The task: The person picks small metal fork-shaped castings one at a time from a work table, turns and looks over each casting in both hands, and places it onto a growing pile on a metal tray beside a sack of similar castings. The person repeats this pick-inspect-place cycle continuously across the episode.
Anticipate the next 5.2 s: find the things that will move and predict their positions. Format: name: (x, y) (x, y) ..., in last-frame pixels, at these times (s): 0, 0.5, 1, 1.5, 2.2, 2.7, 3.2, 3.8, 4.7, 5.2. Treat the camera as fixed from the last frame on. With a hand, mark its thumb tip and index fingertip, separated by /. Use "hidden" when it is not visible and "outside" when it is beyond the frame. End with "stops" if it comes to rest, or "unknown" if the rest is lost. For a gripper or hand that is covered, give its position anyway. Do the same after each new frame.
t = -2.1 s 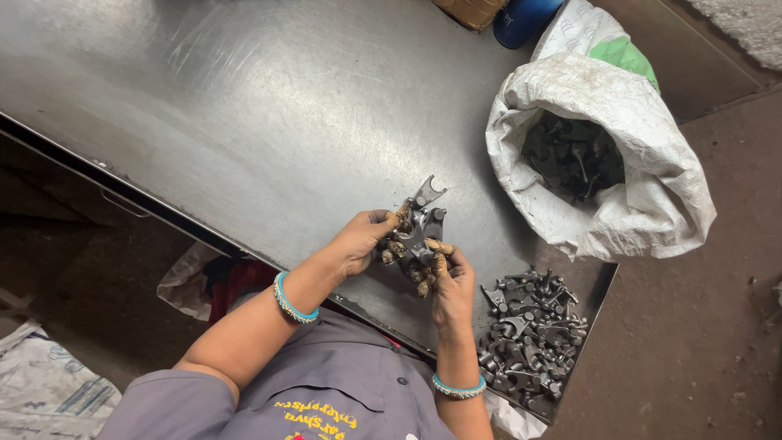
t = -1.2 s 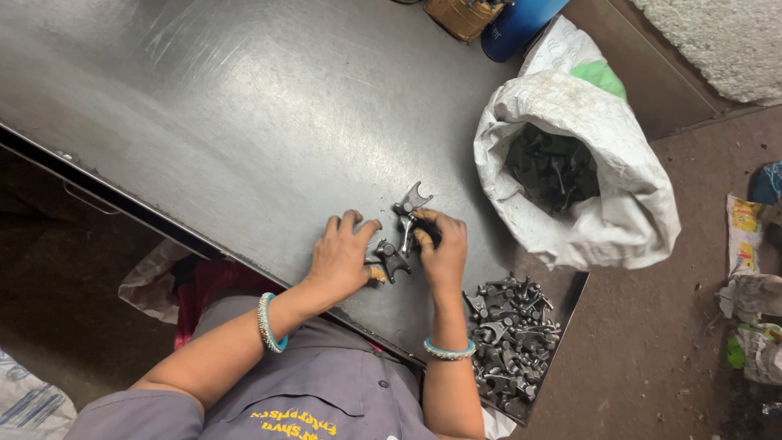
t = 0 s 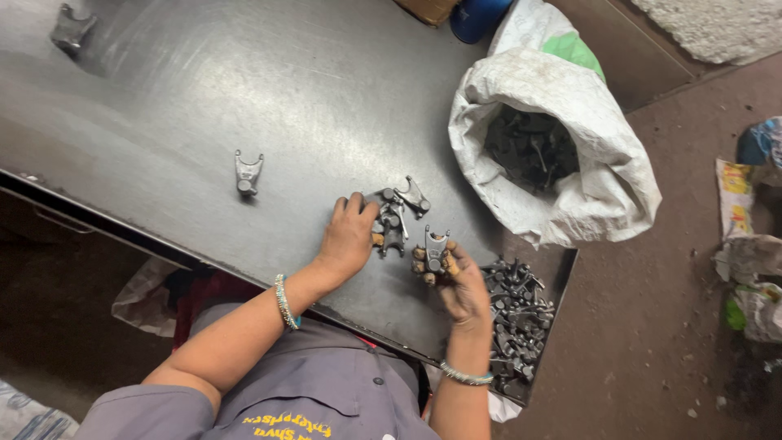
metal fork casting: (413, 196) (414, 196) (427, 219) hidden hidden hidden hidden hidden hidden hidden
metal fork casting: (395, 220) (395, 220) (395, 220) (395, 220) (424, 226) (432, 237) (404, 247) (407, 254) hidden hidden
metal fork casting: (392, 241) (392, 241) (392, 241) (392, 241) (392, 241) (392, 241) (392, 241) (392, 241) (400, 248) (397, 260)
left hand: (364, 228)/(374, 212) (364, 230)/(376, 206) (369, 229)/(379, 207) (373, 227)/(379, 205) (370, 229)/(379, 207) (392, 233)/(387, 210) (391, 228)/(393, 230) (380, 225)/(375, 221) (386, 235)/(383, 206) (385, 247)/(385, 246)
right hand: (449, 253)/(439, 240) (410, 211)/(427, 189) (453, 227)/(446, 217) (414, 227)/(427, 204) (426, 225)/(447, 204) (460, 241)/(466, 214) (431, 244)/(422, 242) (427, 249)/(417, 257) (427, 260)/(439, 231) (413, 271)/(423, 245)

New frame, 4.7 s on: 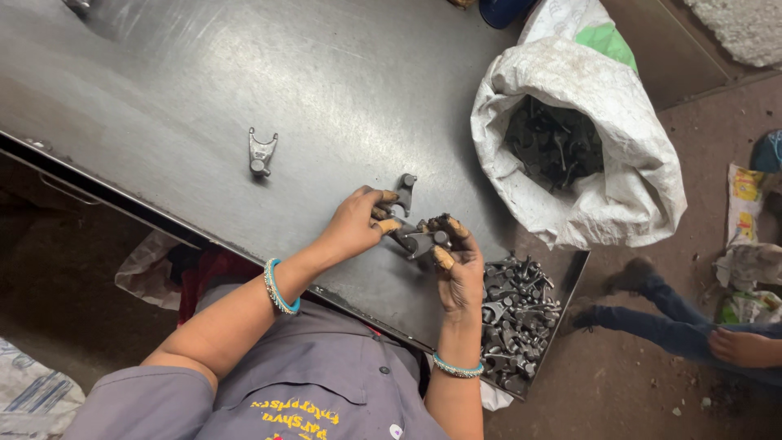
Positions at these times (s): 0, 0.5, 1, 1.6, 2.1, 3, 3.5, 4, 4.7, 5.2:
metal fork casting: hidden (406, 230) (406, 230) (399, 229) (428, 257) (482, 290) outside hidden hidden hidden
metal fork casting: hidden hidden (466, 159) (466, 159) (466, 159) (466, 159) (452, 157) (423, 206) (420, 224) (410, 227)
left hand: (397, 224)/(396, 194) (396, 236)/(395, 235) (393, 234)/(393, 237) (371, 204)/(372, 197) (403, 244)/(405, 246) (448, 209)/(449, 182) (449, 160)/(453, 144) (409, 204)/(424, 180) (389, 212)/(396, 207) (388, 218)/(391, 221)
right hand: (436, 252)/(451, 223) (422, 262)/(433, 236) (424, 258)/(412, 261) (392, 240)/(407, 216) (448, 260)/(452, 238) (482, 297)/(509, 281) (554, 435)/outside (500, 287)/(519, 280) (442, 240)/(458, 213) (432, 242)/(428, 228)

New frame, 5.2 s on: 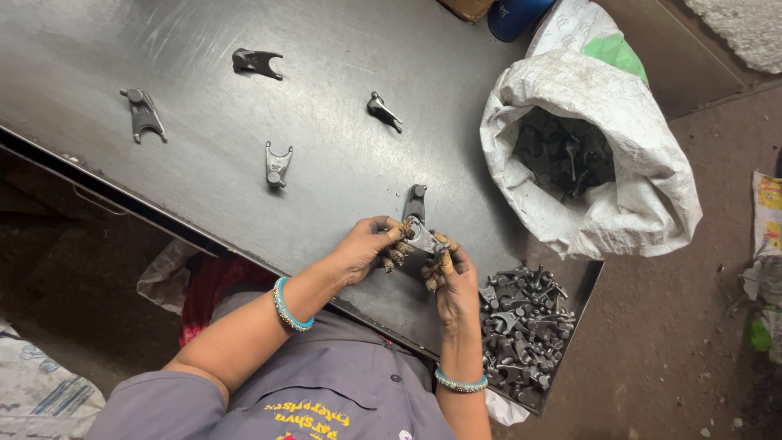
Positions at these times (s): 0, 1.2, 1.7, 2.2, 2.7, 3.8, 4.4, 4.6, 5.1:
metal fork casting: (415, 203) (406, 241) (409, 252) (592, 392) outside hidden hidden hidden hidden
metal fork casting: (277, 165) (286, 170) (378, 203) (395, 230) (395, 230) (388, 201) (409, 211) stops
metal fork casting: (144, 115) (269, 152) (367, 191) (384, 208) (384, 208) (418, 251) (418, 244) (419, 245) hidden
metal fork casting: (257, 62) (257, 62) (257, 62) (261, 62) (374, 113) (402, 226) (403, 233) (404, 235) (405, 241)
metal fork casting: (384, 111) (384, 111) (384, 111) (384, 111) (393, 133) (412, 184) (427, 190) stops
left hand: (400, 229)/(402, 233) (296, 192)/(281, 129) (381, 224)/(378, 175) (277, 52)/(225, 7) (384, 120)/(381, 99) (398, 211)/(397, 183) (396, 231)/(397, 236) (396, 228)/(396, 234) (381, 217)/(382, 205)
right hand: (443, 253)/(440, 239) (413, 235)/(433, 242) (403, 264)/(425, 245) (584, 377)/(596, 383) outside (435, 268)/(456, 243) (439, 254)/(434, 243) (438, 257)/(429, 251) (475, 218)/(491, 198)

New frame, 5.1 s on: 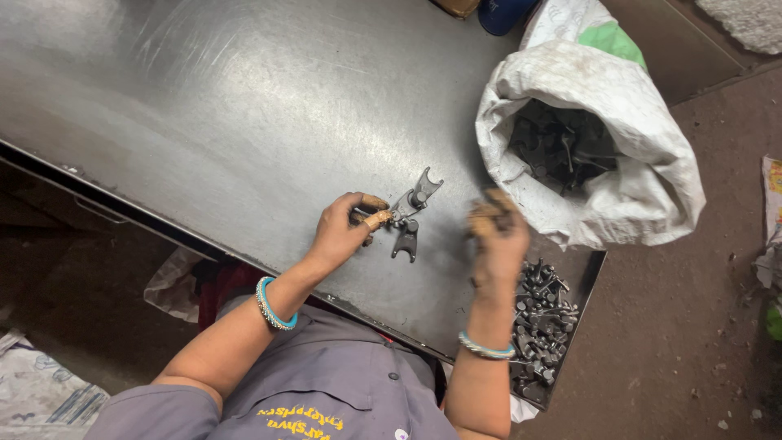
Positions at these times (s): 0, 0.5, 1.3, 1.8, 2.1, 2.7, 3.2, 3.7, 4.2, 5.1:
metal fork casting: (404, 208) (404, 208) (404, 208) (404, 208) (404, 208) (404, 208) (404, 208) (404, 208) (422, 226) (410, 232)
metal fork casting: (406, 240) (436, 241) (422, 242) (413, 250) hidden hidden hidden hidden hidden hidden
metal fork casting: (424, 188) (424, 188) (424, 188) (424, 188) (424, 188) (426, 225) (419, 233) (424, 244) (590, 356) hidden
left hand: (381, 217)/(381, 205) (389, 222)/(392, 211) (395, 226)/(401, 228) (395, 223)/(401, 225) (381, 204)/(388, 206) (393, 211)/(403, 207) (395, 218)/(401, 215) (404, 229)/(406, 229) (411, 257)/(413, 232) (381, 221)/(380, 214)
right hand: (475, 214)/(490, 193) (434, 250)/(452, 226) (440, 251)/(434, 231) (435, 248)/(430, 247) (460, 210)/(471, 180) (443, 241)/(465, 212) (431, 247)/(450, 216) (436, 255)/(445, 227) (585, 355)/(595, 361) (414, 264)/(448, 229)

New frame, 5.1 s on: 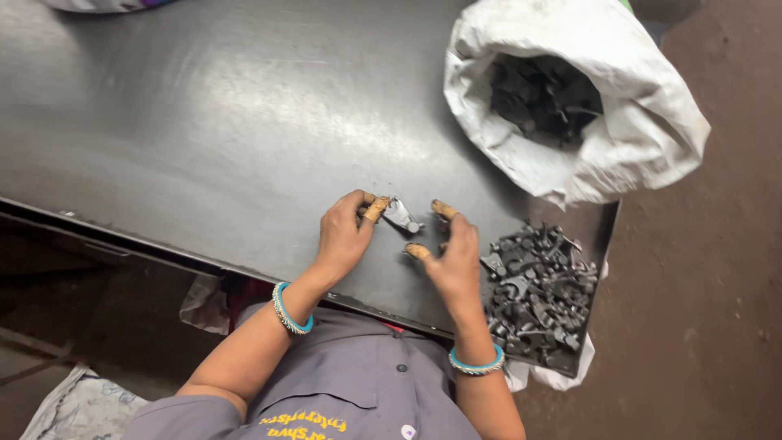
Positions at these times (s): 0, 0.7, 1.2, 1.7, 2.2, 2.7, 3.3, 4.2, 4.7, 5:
metal fork casting: (400, 216) (415, 221) (426, 222) (433, 224) hidden hidden hidden hidden hidden hidden
metal fork casting: hidden hidden outside outside (187, 174) (203, 158) (279, 169) (389, 186) (409, 206) (410, 205)
metal fork casting: hidden hidden (36, 162) (36, 162) (226, 252) (243, 213) (344, 182) (365, 222) stops
metal fork casting: hidden hidden (335, 133) (335, 133) (335, 133) (335, 133) (353, 133) (378, 159) stops
metal fork casting: hidden hidden (379, 107) (379, 107) (379, 107) (379, 110) (424, 156) hidden hidden hidden
left hand: (372, 210)/(370, 203) (383, 203)/(391, 189) (393, 211)/(401, 194) (365, 218)/(356, 185) (240, 250)/(183, 164) (251, 201)/(182, 135) (349, 161)/(352, 101) (370, 208)/(349, 162) (376, 203)/(374, 174) (386, 207)/(389, 184)
right hand: (411, 248)/(439, 207) (411, 233)/(442, 208) (450, 229)/(439, 222) (459, 231)/(441, 224) (485, 134)/(485, 123) (381, 125)/(377, 91) (447, 147)/(451, 114) (416, 183)/(418, 144) (435, 210)/(444, 194) (438, 210)/(429, 202)

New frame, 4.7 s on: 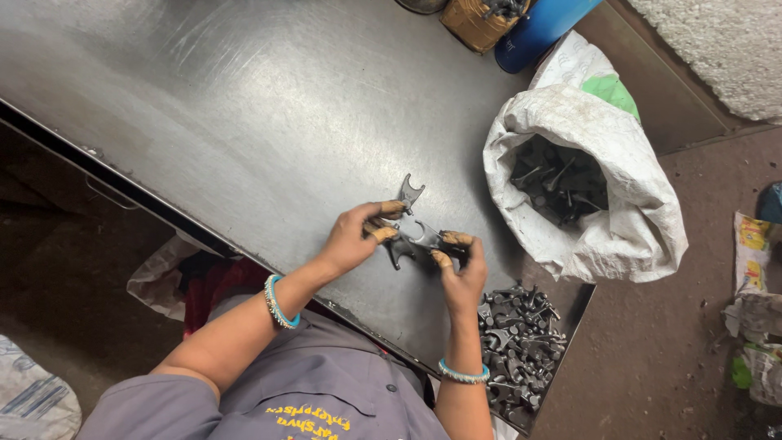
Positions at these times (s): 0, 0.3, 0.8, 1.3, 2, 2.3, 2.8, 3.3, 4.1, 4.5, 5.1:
metal fork casting: (398, 251) (398, 251) (398, 251) (398, 251) (398, 251) (398, 251) (398, 251) (398, 251) (398, 251) (413, 237) (423, 257)
metal fork casting: (409, 192) (409, 192) (409, 192) (410, 194) (420, 243) (415, 244) (416, 248) (408, 268) hidden hidden hidden
left hand: (395, 232)/(400, 204) (404, 238)/(411, 218) (400, 241)/(400, 233) (374, 213)/(374, 195) (401, 236)/(412, 211) (396, 241)/(400, 224) (393, 247)/(398, 233) (408, 251)/(401, 244) (368, 211)/(372, 206) (372, 215)/(375, 207) (407, 254)/(408, 245)
right hand: (439, 252)/(452, 240) (443, 253)/(436, 243) (448, 239)/(442, 238) (389, 202)/(422, 188) (422, 255)/(433, 239) (435, 256)/(419, 244) (437, 257)/(422, 251) (430, 264)/(419, 261) (499, 232)/(513, 216) (393, 245)/(412, 225) (436, 260)/(444, 233)

